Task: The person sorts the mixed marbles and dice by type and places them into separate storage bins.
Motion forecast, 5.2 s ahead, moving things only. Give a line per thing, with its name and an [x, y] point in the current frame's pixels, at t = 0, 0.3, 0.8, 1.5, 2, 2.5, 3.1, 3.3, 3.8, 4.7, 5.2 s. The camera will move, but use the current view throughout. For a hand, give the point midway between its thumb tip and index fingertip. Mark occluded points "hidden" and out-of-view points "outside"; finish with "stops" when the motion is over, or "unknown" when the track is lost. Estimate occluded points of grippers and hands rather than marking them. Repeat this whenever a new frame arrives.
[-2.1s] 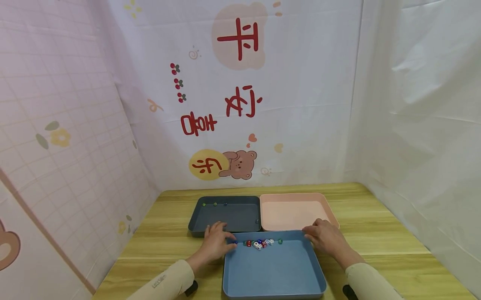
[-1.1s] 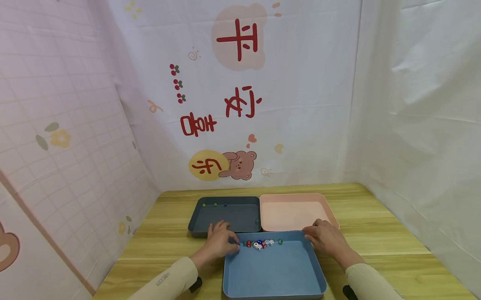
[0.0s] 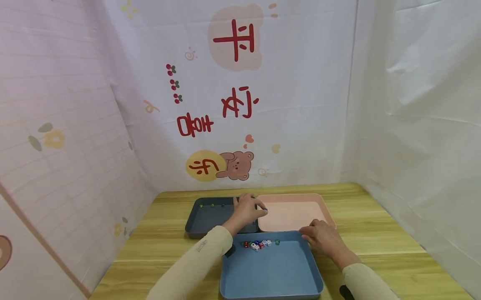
blue die: [267, 211] [274, 202] [276, 204] [262, 216] stops
left hand: [268, 213] [275, 204] [277, 206] [265, 198] [258, 198] [253, 206] [246, 218] [244, 222] [239, 234] [242, 245] [242, 247]

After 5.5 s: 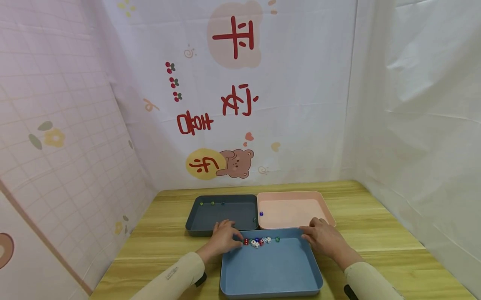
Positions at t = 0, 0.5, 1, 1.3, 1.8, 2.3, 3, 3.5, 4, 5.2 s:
green glass marble: [243, 242] [243, 242] [239, 225] [232, 212] [224, 204] [222, 201] [237, 208] stops
left hand: [242, 246] [242, 248] [238, 228] [231, 215] [222, 206] [218, 201] [220, 208] [225, 223] [230, 240] [228, 248]

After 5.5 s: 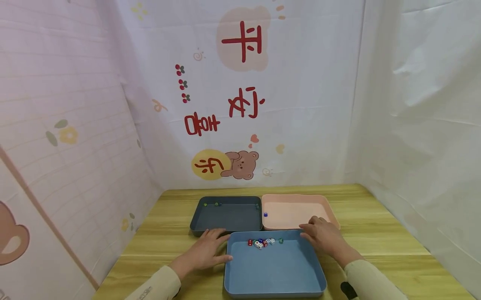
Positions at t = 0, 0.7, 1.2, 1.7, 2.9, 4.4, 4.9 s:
white die: [273, 241] [273, 241] [273, 241] [273, 241] [272, 241] [302, 213] [305, 221]
right hand: [302, 233] [283, 233] [273, 235] [275, 238] [274, 244] [304, 215] [305, 209]

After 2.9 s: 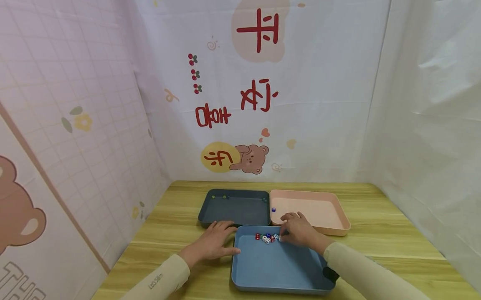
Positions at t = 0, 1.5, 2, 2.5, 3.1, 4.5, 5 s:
white die: [280, 238] [312, 211] [314, 220] hidden hidden hidden hidden
right hand: [283, 241] [313, 213] [315, 208] [315, 197] [292, 192] [272, 235] [274, 239]

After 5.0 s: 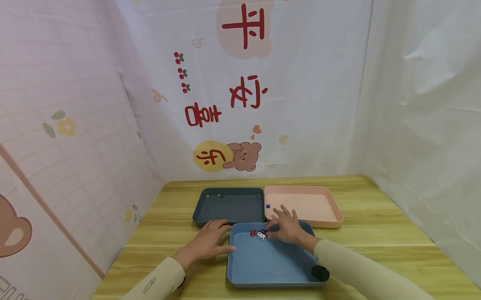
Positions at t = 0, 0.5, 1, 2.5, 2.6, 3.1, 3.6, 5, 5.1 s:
red die: [268, 235] [267, 234] [269, 235] [294, 195] [297, 194] [306, 196] [303, 210] stops
right hand: [268, 236] [268, 238] [268, 239] [295, 198] [299, 197] [308, 199] [308, 196] [268, 221] [266, 224]

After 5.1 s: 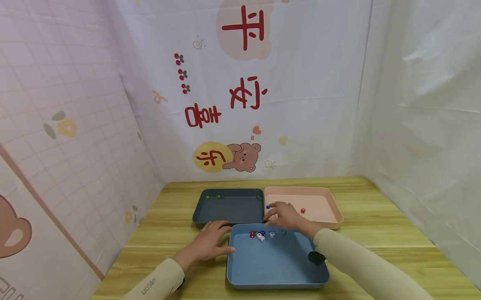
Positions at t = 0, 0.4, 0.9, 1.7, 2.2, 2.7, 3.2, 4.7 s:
white die: [262, 238] [262, 238] [262, 238] [263, 238] [261, 234] [265, 220] [276, 208] [311, 212]
right hand: [265, 225] [262, 235] [264, 242] [263, 242] [262, 238] [266, 225] [277, 212] [309, 198]

